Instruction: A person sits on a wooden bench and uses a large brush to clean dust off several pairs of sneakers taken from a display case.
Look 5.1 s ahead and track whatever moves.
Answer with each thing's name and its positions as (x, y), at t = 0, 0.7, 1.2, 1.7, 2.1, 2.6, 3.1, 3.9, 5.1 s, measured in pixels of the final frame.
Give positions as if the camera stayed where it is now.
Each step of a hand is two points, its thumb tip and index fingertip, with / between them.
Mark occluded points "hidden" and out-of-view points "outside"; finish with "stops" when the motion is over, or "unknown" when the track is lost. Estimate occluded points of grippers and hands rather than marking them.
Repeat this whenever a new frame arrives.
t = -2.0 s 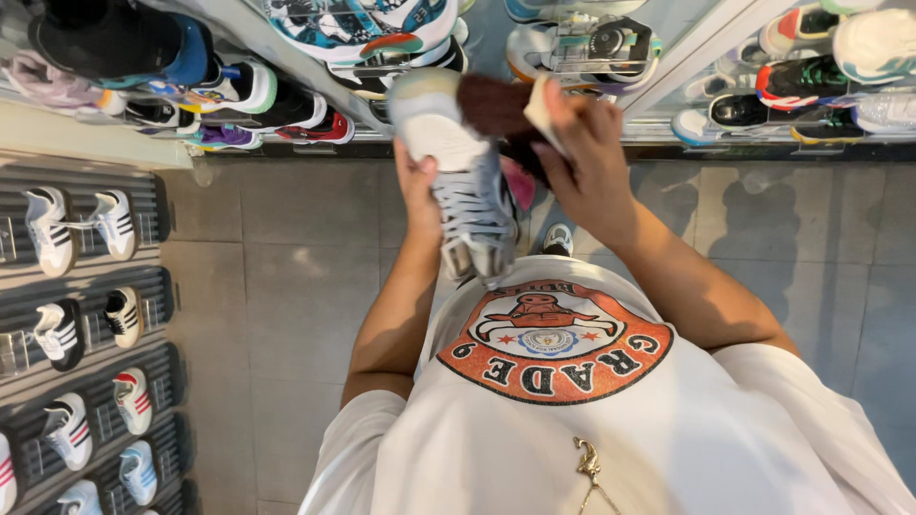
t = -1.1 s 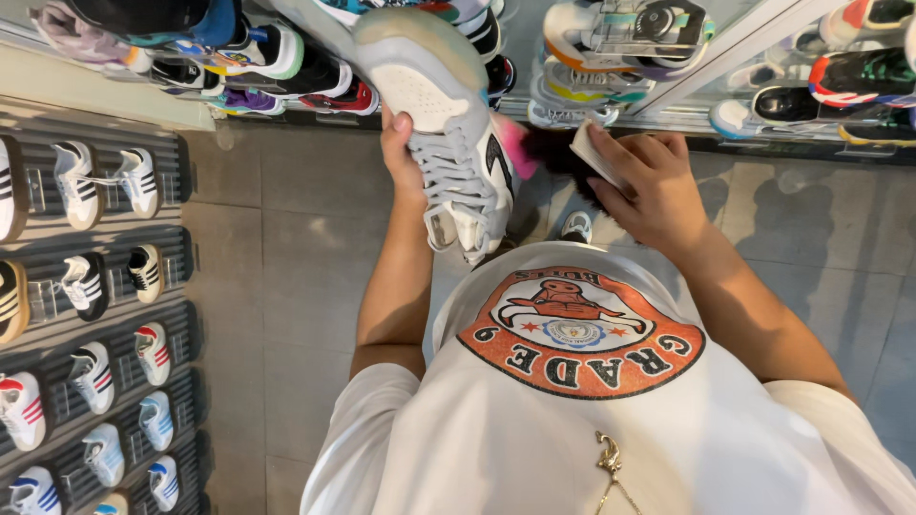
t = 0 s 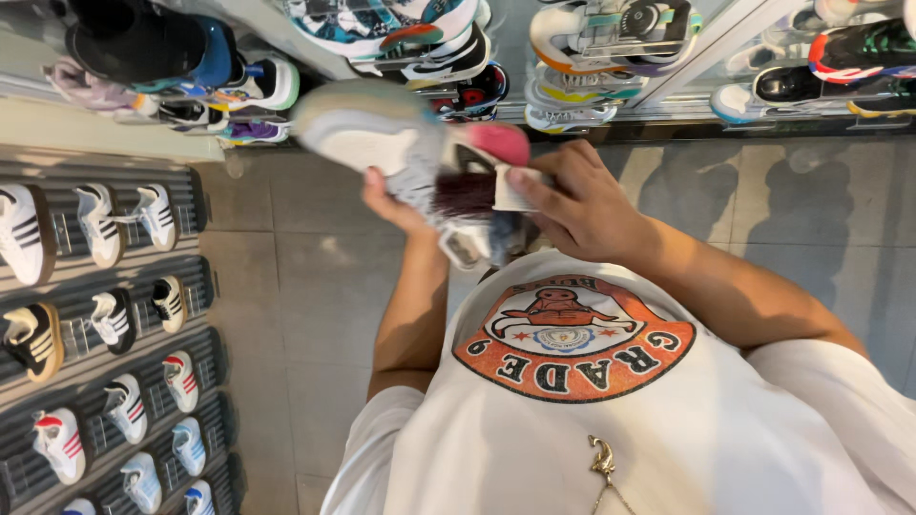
grey Nike sneaker with blue and pink sole: (408, 164) (379, 142) (397, 127) (397, 125) (408, 129) (376, 157) (392, 186) (386, 200) (392, 214)
large dark-bristled brush: (490, 192) (565, 172) (592, 147) (573, 172) (575, 174) (632, 146) outside (682, 32) outside
left hand: (364, 176)/(387, 128) (325, 154)/(351, 109) (359, 154)/(329, 142) (394, 152)/(308, 163) (400, 161)/(317, 179) (340, 185)/(290, 191) (348, 206)/(327, 203) (348, 222)/(329, 223) (351, 234)/(333, 230)
right hand: (530, 221)/(510, 188) (588, 193)/(564, 166) (607, 181)/(622, 128) (596, 186)/(570, 170) (585, 191)/(563, 173) (627, 164)/(605, 134) outside (655, 60)/(634, 23) (664, 19)/(663, 4)

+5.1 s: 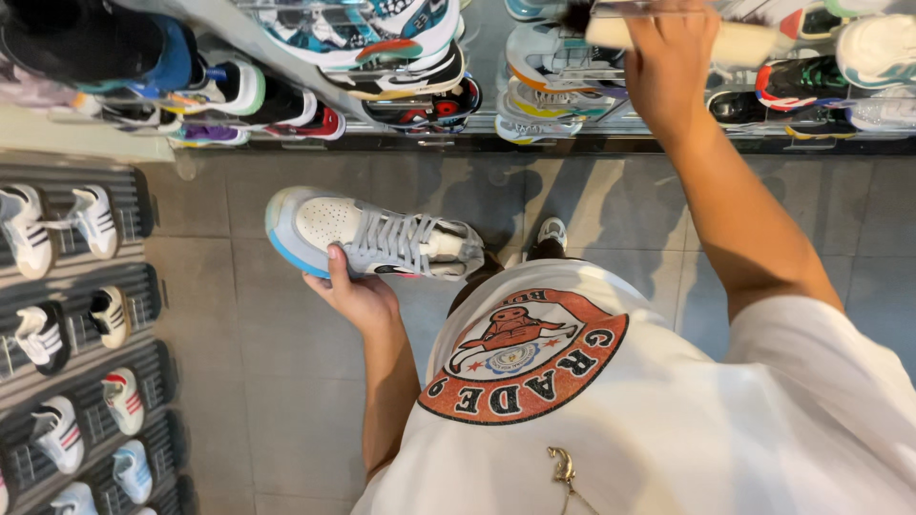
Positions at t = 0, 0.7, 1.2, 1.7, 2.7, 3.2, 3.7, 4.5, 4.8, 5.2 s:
grey Nike sneaker with blue and pink sole: (375, 236) (366, 225) (353, 212) (328, 208) (345, 220) (362, 238) (398, 227) (619, 171) (690, 122) (693, 63)
large dark-bristled brush: (666, 31) (661, 36) (650, 86) (641, 96) (639, 115) (628, 136) (658, 186) (703, 265) (706, 249) (712, 179)
left hand: (333, 258)/(312, 252) (324, 243)/(300, 239) (313, 227)/(285, 232) (289, 226)/(264, 221) (310, 235)/(286, 229) (325, 253)/(301, 247) (356, 243)/(332, 236) (551, 132)/(544, 142) (621, 96)/(611, 97) (620, 52)/(591, 62)
right hand: (641, 57)/(641, 44) (633, 62)/(594, 27) (617, 102)/(593, 82) (628, 107)/(594, 76) (622, 138)/(595, 110) (612, 157)/(583, 127) unknown

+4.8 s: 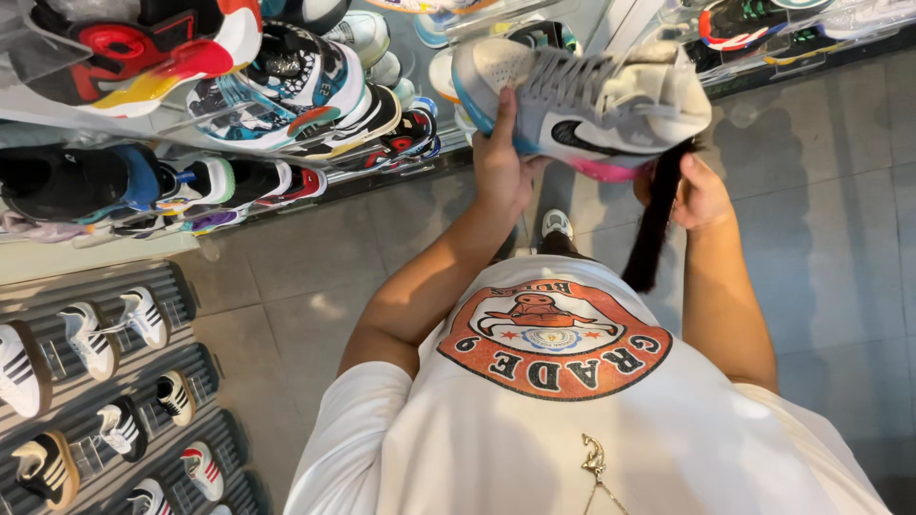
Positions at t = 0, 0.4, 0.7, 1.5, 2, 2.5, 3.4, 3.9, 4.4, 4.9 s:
grey Nike sneaker with blue and pink sole: (584, 107) (572, 53) (548, 41) (515, 31) (508, 32) (506, 22) stops
large dark-bristled brush: (658, 217) (650, 146) (633, 102) (608, 70) (614, 91) (598, 124) (629, 157) (567, 178) (407, 256) (431, 218)
white sneaker with orange and purple sole: (508, 43) (508, 43) (508, 43) (508, 43) (508, 43) (496, 74) (538, 132) (443, 230) (363, 318) (258, 365)
left hand: (511, 103)/(516, 100) (500, 62)/(490, 73) (476, 61)/(466, 78) (454, 49)/(433, 52) (430, 54)/(401, 48) (458, 82)/(446, 80) (527, 171)/(469, 148) (481, 231)/(396, 238) (450, 265)/(369, 282) (351, 301)/(284, 329)
right hand: (687, 168)/(660, 189) (675, 82)/(654, 98) (654, 32)/(636, 45) outside (640, 29)/outside (620, 52)/(597, 51) (620, 111)/(611, 110) (528, 159)/(529, 147) (422, 267)/(402, 229) (441, 235)/(437, 202)

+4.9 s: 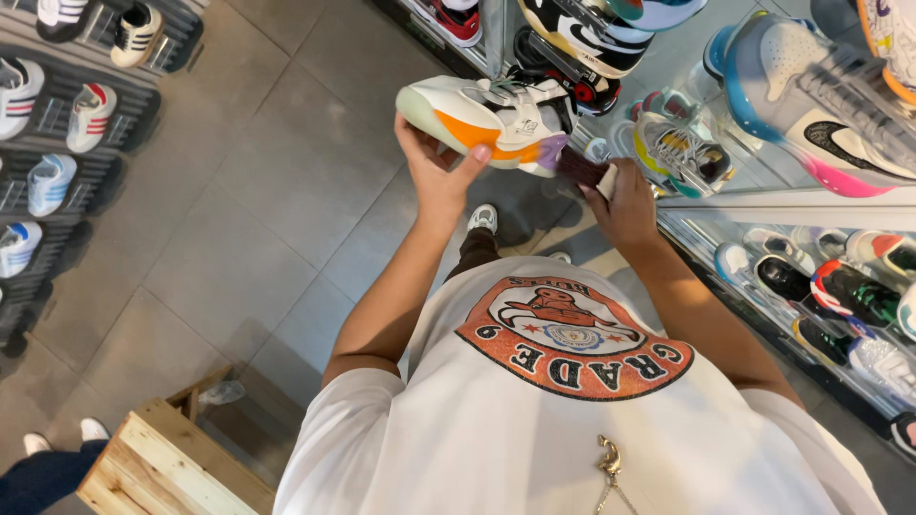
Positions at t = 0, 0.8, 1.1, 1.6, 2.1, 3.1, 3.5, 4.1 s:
large dark-bristled brush: (590, 172) (616, 165) (568, 142) (601, 178) (583, 144) (676, 191) (681, 201) (742, 220)
white sneaker with orange and purple sole: (490, 124) (481, 95) (520, 132) (479, 120) (534, 131) (647, 180) (679, 167) (668, 136)
left hand: (497, 158)/(411, 111) (488, 143)/(396, 77) (550, 182)/(465, 106) (466, 151)/(381, 82) (554, 196)/(489, 90) (594, 232)/(643, 112) (641, 217)/(679, 93) (544, 120)/(614, 25)
right hand: (580, 192)/(607, 167) (604, 188)/(645, 163) (572, 187)/(600, 139) (597, 193)/(626, 176) (586, 182)/(620, 141) (658, 218)/(693, 193) (663, 237)/(703, 203) (801, 247)/(785, 210)

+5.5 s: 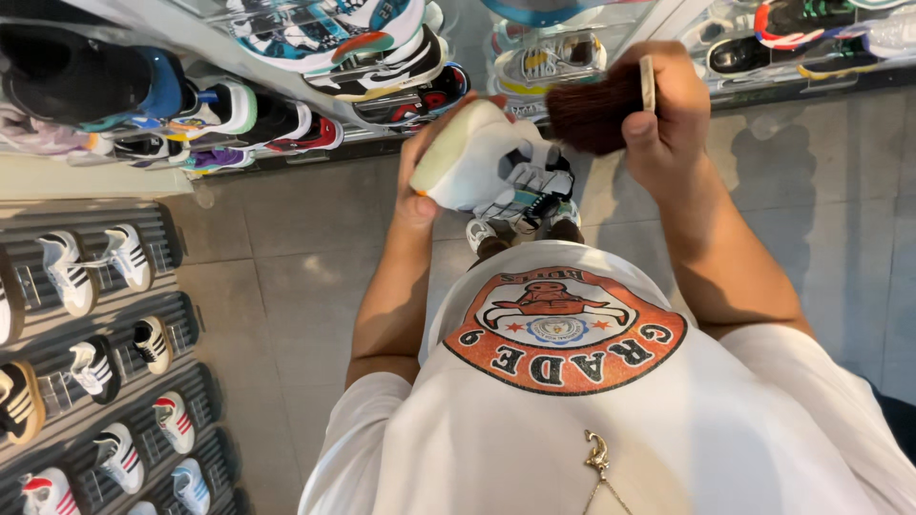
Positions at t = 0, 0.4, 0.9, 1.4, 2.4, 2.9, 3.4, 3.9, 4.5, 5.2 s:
large dark-bristled brush: (604, 107) (573, 132) (579, 131) (624, 135) (608, 120) (593, 126) (596, 128) (522, 129) (520, 119) (547, 138)
white sneaker with orange and purple sole: (494, 169) (478, 167) (454, 150) (460, 112) (467, 117) (453, 117) (455, 131) (460, 132) (477, 146) (443, 140)
left hand: (428, 215)/(464, 110) (405, 207)/(438, 115) (354, 184)/(430, 81) (332, 106)/(394, 48) (429, 120)/(444, 133) (445, 116)/(408, 134) (494, 168)/(445, 133) (509, 187)/(415, 130) (510, 203)/(436, 132) (455, 210)/(443, 149)
right hand: (637, 129)/(617, 92) (575, 132)/(577, 102) (581, 141)/(592, 111) (660, 139)/(659, 105) (599, 157)/(628, 112) (588, 157)/(618, 112) (587, 149)/(614, 102) (519, 156)/(539, 109) (517, 148)/(529, 90) (525, 200)/(516, 163)

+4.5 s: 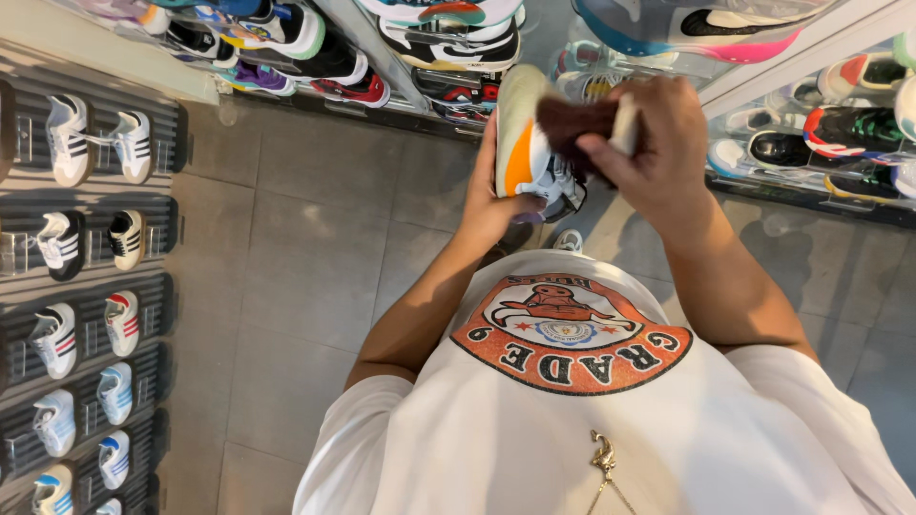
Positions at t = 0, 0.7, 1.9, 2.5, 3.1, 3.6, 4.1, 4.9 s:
large dark-bristled brush: (590, 132) (609, 156) (592, 129) (588, 120) (585, 143) (607, 160) (588, 120) (600, 134)
white sneaker with orange and purple sole: (534, 146) (501, 131) (501, 149) (497, 160) (465, 143) (457, 123) (492, 129) (466, 102)
left hand: (546, 209)/(499, 120) (490, 201)/(497, 139) (477, 205)/(492, 154) (485, 203)/(486, 141) (454, 199)/(462, 164) (409, 139)/(451, 120) (448, 127)/(490, 104) (413, 98)/(455, 80)
right hand: (578, 157)/(607, 108) (568, 208)/(571, 171) (565, 153)/(596, 120) (579, 124)/(599, 94) (590, 85)/(593, 82) (611, 173)/(609, 137) (597, 145)/(613, 69) (606, 178)/(620, 110)

